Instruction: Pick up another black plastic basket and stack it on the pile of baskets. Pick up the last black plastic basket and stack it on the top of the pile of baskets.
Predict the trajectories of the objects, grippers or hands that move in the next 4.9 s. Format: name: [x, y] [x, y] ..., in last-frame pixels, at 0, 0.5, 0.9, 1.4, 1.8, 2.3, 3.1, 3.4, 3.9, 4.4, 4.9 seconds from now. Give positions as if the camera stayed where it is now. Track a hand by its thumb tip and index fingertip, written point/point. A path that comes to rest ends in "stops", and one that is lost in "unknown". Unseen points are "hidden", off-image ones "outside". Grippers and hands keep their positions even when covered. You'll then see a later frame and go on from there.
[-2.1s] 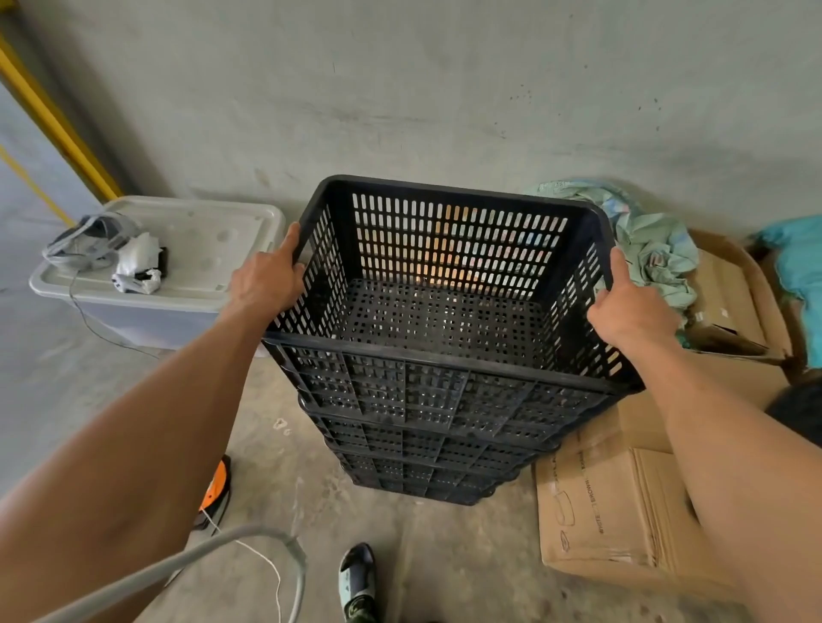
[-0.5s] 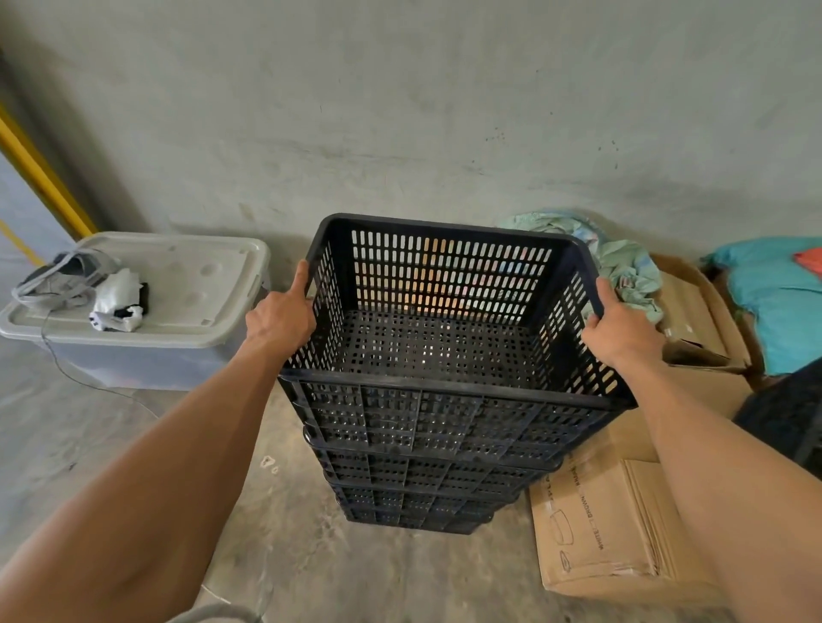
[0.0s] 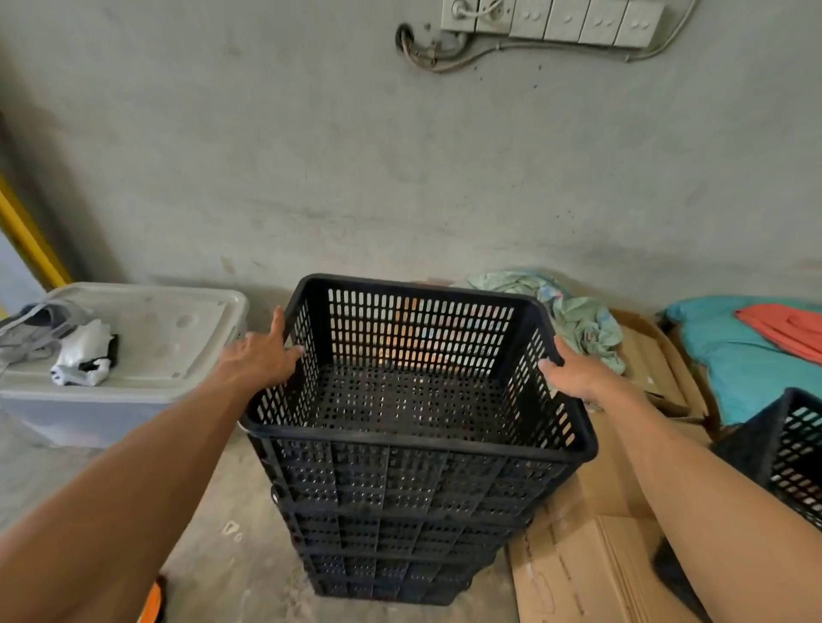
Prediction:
black plastic basket: [771, 475] [771, 475] [771, 475] [771, 475] [771, 475] [771, 475] outside outside [799, 458] [782, 450] [763, 437]
left hand: [301, 340]/[279, 300] [313, 337]/[281, 303] [323, 290]/[285, 253] [315, 335]/[285, 296] [317, 341]/[288, 298] [498, 280]/[478, 241] [752, 520]/[754, 458] [702, 413]/[713, 389] [630, 412]/[610, 367] [618, 413]/[616, 371] [602, 409]/[610, 362]
right hand: [540, 358]/[558, 332] [533, 368]/[555, 339] [552, 298]/[582, 274] [545, 365]/[565, 330] [541, 362]/[569, 333] [680, 377]/[696, 379] outside outside [730, 497]/[721, 512] outside outside

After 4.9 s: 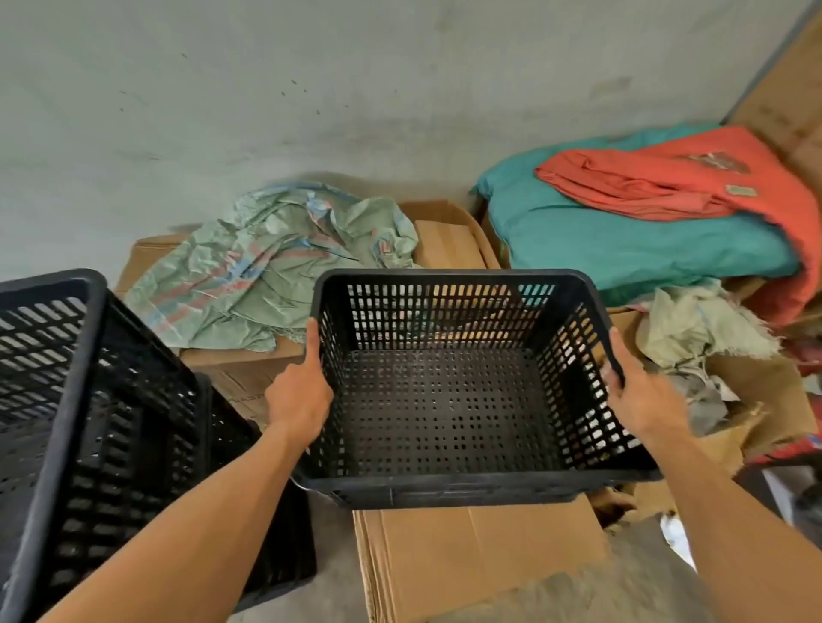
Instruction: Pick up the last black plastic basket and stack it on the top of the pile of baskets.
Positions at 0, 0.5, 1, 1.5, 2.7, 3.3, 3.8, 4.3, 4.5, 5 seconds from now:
black plastic basket: [460, 392] [464, 404] [474, 329] outside outside outside outside outside outside outside
left hand: [310, 388]/[305, 319] [302, 374]/[286, 314] [218, 230]/[199, 119] unknown
right hand: [610, 368]/[617, 327] [628, 380]/[641, 335] outside unknown

